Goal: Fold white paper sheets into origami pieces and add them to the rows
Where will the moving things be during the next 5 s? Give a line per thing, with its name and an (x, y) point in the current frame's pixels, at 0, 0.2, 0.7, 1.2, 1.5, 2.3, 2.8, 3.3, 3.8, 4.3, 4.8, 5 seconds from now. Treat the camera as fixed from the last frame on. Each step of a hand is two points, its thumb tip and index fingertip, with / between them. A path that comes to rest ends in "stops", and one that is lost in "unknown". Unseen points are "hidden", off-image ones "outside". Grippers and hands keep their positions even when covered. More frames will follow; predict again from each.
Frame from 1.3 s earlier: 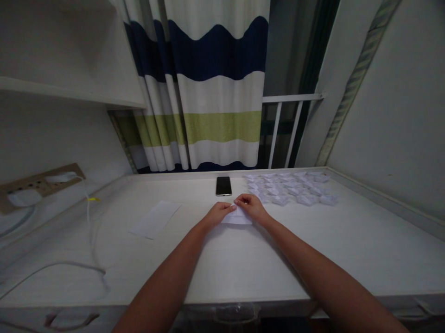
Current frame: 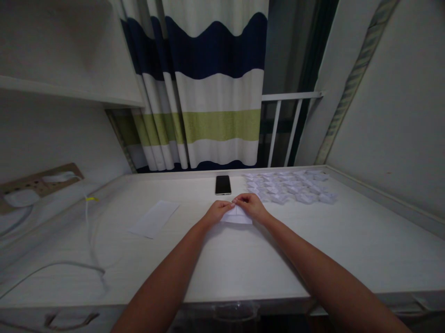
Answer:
folded white origami paper: (237, 215) (237, 214) (239, 210) (240, 208) (241, 207) (230, 199) (231, 200) (230, 202) stops
left hand: (236, 204)/(234, 212) (237, 204)/(235, 212) (236, 203)/(234, 211) (234, 201)/(235, 206) (234, 201)/(235, 206) (228, 198)/(230, 195) (229, 198)/(230, 196) (229, 197)/(233, 197) (234, 201)/(235, 198) (232, 199)/(233, 199) (234, 201)/(233, 201) (235, 202)/(233, 200)
right hand: (233, 201)/(232, 204) (234, 199)/(233, 203) (236, 196)/(237, 201) (238, 194)/(240, 198) (240, 193)/(241, 197) (236, 201)/(234, 191) (233, 205)/(231, 198) (234, 199)/(234, 202) (237, 195)/(239, 203) (237, 195)/(238, 200) (233, 203)/(236, 200) (233, 202)/(237, 200)

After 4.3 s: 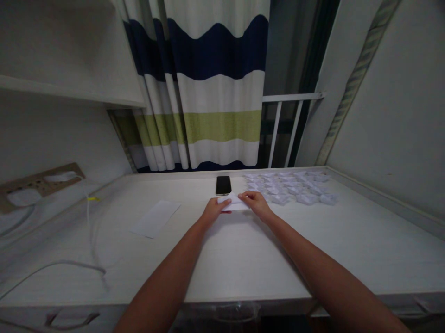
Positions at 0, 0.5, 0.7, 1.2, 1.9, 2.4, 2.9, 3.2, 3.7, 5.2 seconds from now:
left hand: (233, 200)/(233, 199) (235, 201)/(234, 202) (236, 203)/(234, 201) (233, 202)/(232, 196) (234, 203)/(233, 200) (233, 201)/(233, 201) (234, 203)/(234, 202) (231, 198)/(230, 197) (228, 196)/(228, 191) (229, 198)/(228, 194)

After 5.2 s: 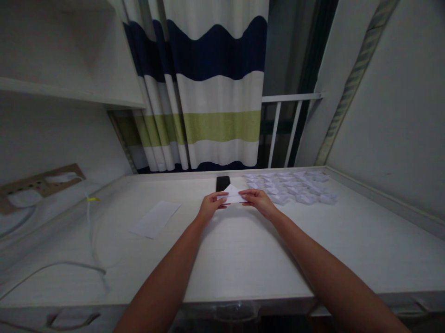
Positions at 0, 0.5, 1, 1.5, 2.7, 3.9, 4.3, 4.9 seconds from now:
folded white origami paper: (232, 195) (234, 198) (234, 199) (234, 197) (234, 200) (234, 206) stops
left hand: (229, 198)/(228, 194) (229, 200)/(229, 194) (229, 199)/(229, 195) (229, 199)/(230, 195) (230, 200)/(230, 196) (232, 201)/(232, 201) stops
right hand: (241, 197)/(239, 193) (241, 199)/(239, 194) (241, 199)/(239, 195) (242, 197)/(240, 194) (240, 197)/(238, 196) (237, 201)/(236, 202) (236, 202)/(235, 203) (233, 202)/(234, 204)

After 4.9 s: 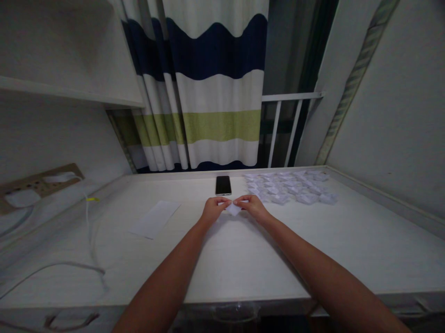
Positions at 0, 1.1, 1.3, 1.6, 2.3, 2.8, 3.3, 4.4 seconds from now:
left hand: (232, 203)/(232, 203) (227, 195)/(228, 198) (227, 194)/(228, 197) (226, 193)/(229, 198) (233, 205)/(231, 207) (232, 201)/(227, 200) (232, 202)/(229, 200) (235, 207)/(229, 202)
right hand: (233, 202)/(233, 204) (241, 192)/(241, 195) (242, 191)/(242, 195) (242, 190)/(242, 194) (237, 196)/(236, 200) (231, 202)/(232, 200) stops

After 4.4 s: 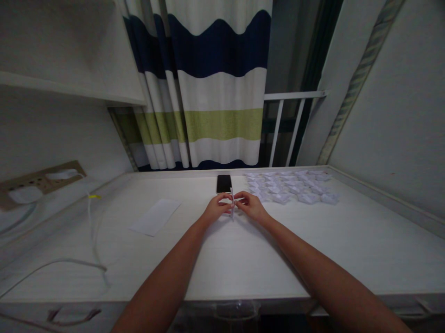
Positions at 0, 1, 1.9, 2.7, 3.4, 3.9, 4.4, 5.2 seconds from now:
left hand: (236, 206)/(231, 201) (228, 204)/(231, 194) (229, 202)/(230, 198) (230, 197)/(228, 192) (238, 206)/(235, 203) (238, 206)/(233, 206) (237, 204)/(236, 206) (238, 203)/(237, 206)

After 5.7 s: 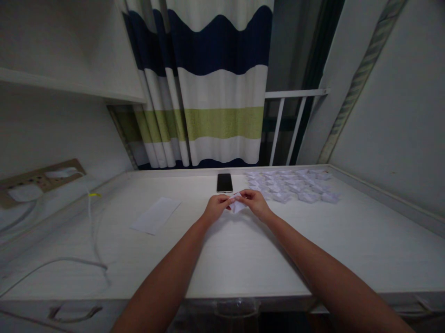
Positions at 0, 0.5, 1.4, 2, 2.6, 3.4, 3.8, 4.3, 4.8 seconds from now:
left hand: (237, 201)/(235, 206) (237, 201)/(237, 201) (235, 203)/(234, 198) (231, 203)/(232, 198) (233, 204)/(233, 200) (234, 204)/(235, 199) (231, 203)/(233, 196) (229, 202)/(231, 199) (231, 203)/(234, 198)
right hand: (235, 197)/(236, 199) (236, 198)/(236, 198) (234, 198)/(239, 199) (236, 202)/(239, 205) (236, 205)/(238, 211) (235, 201)/(235, 209) (238, 198)/(237, 203) (236, 197)/(240, 197) (239, 197)/(240, 195)

